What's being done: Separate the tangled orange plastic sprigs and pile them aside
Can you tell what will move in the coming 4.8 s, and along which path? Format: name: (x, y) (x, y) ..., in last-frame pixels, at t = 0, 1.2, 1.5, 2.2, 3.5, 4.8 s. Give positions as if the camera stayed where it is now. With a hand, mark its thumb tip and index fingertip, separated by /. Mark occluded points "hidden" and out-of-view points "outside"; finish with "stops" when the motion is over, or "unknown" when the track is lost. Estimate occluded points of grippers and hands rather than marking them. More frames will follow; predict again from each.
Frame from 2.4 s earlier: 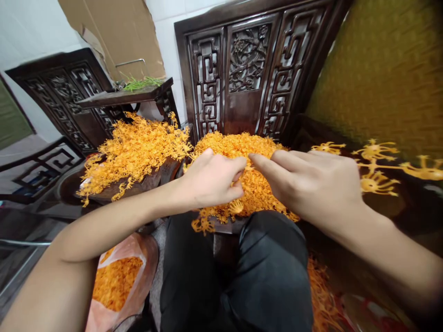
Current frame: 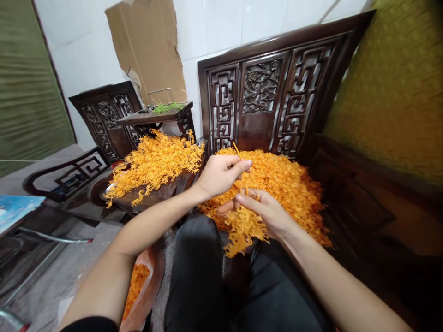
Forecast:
orange plastic flower sprig: (242, 221) (243, 220) (247, 215) (249, 201) (295, 198) (296, 210)
left hand: (257, 161)/(248, 175) (255, 199)/(254, 193) (251, 208)/(245, 199) (245, 199)/(245, 204) (242, 192)/(241, 191) (276, 193)/(265, 192)
right hand: (235, 196)/(237, 209) (238, 208)/(243, 214) (236, 204)/(243, 209) (255, 198)/(252, 177) (306, 200)/(304, 189) (300, 209)/(291, 195)

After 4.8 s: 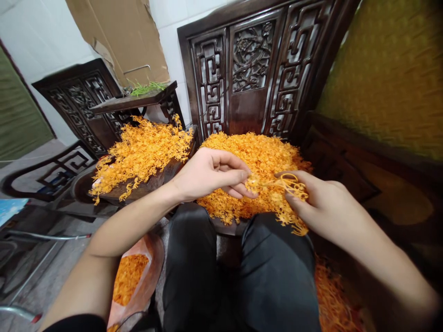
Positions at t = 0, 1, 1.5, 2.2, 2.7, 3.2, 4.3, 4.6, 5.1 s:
orange plastic flower sprig: (282, 194) (280, 197) (285, 199) (265, 196) (259, 187) (251, 174) (236, 162) (237, 158) (242, 157)
left hand: (260, 178)/(250, 177) (255, 193)/(251, 182) (257, 195)/(253, 178) (287, 214)/(271, 176) (273, 197)/(248, 208) (256, 171)/(255, 180) (232, 153)/(227, 168) (235, 154)/(231, 169) (237, 156)/(230, 170)
right hand: (288, 191)/(280, 176) (285, 196)/(276, 178) (291, 199)/(279, 182) (268, 203)/(266, 172) (260, 175)/(250, 170) (245, 160)/(235, 158) (279, 126)/(274, 125) (240, 135)/(241, 135) (262, 127)/(258, 132)

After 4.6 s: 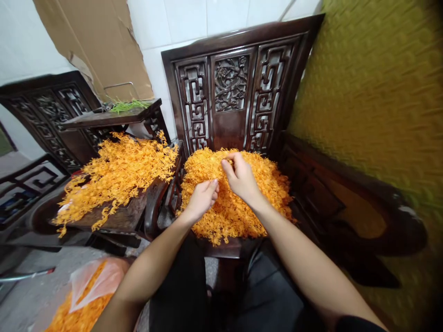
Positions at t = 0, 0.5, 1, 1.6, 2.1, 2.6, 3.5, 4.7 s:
orange plastic flower sprig: (221, 181) (227, 179) (228, 181) (228, 181) (229, 179) (235, 189) (228, 198) (235, 201)
left hand: (220, 177)/(217, 191) (222, 181)/(216, 193) (218, 184)/(216, 197) (214, 184)/(212, 197) (214, 181)/(212, 193) (225, 197)/(217, 208) (220, 197)/(214, 200) (224, 206)/(219, 208)
right hand: (224, 159)/(224, 157) (244, 150)/(240, 154) (248, 150)/(240, 152) (255, 149)/(252, 154) (252, 150)/(252, 163) (234, 153)/(226, 163) (257, 151)/(258, 160) (245, 152)/(250, 161)

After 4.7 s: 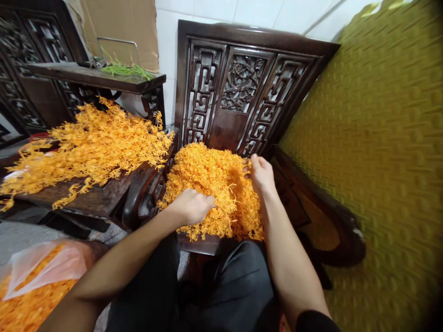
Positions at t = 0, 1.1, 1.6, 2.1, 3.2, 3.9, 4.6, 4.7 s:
orange plastic flower sprig: (224, 200) (215, 187) (222, 180) (207, 185) (207, 188) (209, 184) (202, 182) (203, 182)
left hand: (213, 204)/(206, 205) (204, 185)/(198, 191) (211, 184)/(205, 191) (200, 182)/(197, 193) (199, 194)/(196, 193) (199, 188)/(193, 192) (201, 172)/(199, 187) (202, 174)/(200, 188)
right hand: (245, 154)/(246, 164) (266, 156)/(256, 153) (233, 161)/(233, 178) (253, 154)/(252, 163) (202, 188)/(208, 185) (219, 164)/(220, 164) (225, 158)/(222, 152) (219, 162)/(217, 153)

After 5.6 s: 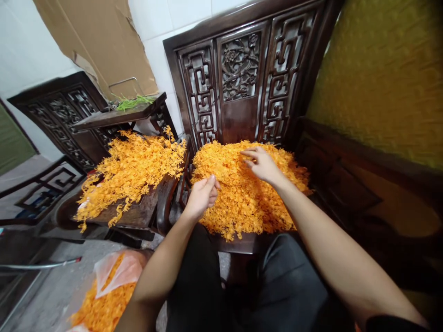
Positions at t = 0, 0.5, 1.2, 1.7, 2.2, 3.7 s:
orange plastic flower sprig: (219, 183) (214, 178) (210, 185) (213, 185) (217, 187) (239, 184)
left hand: (217, 173)/(218, 187) (215, 171)/(218, 186) (211, 175)/(210, 190) (214, 175)/(215, 190) (218, 177)/(219, 191) (228, 184)/(232, 195)
right hand: (245, 162)/(238, 154) (216, 176)/(212, 171) (254, 154)/(256, 152) (242, 162)/(244, 158) (236, 155)/(233, 147) (247, 163)/(245, 156)

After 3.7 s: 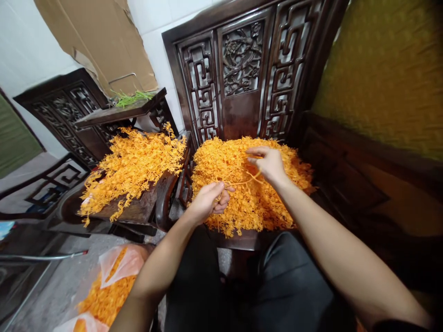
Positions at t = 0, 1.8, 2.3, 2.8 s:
tangled orange plastic sprig bunch: hidden hidden (169, 149) (127, 138)
left hand: (226, 181)/(231, 192) (185, 190)/(193, 189) (168, 157)/(166, 161) (114, 123)/(123, 132)

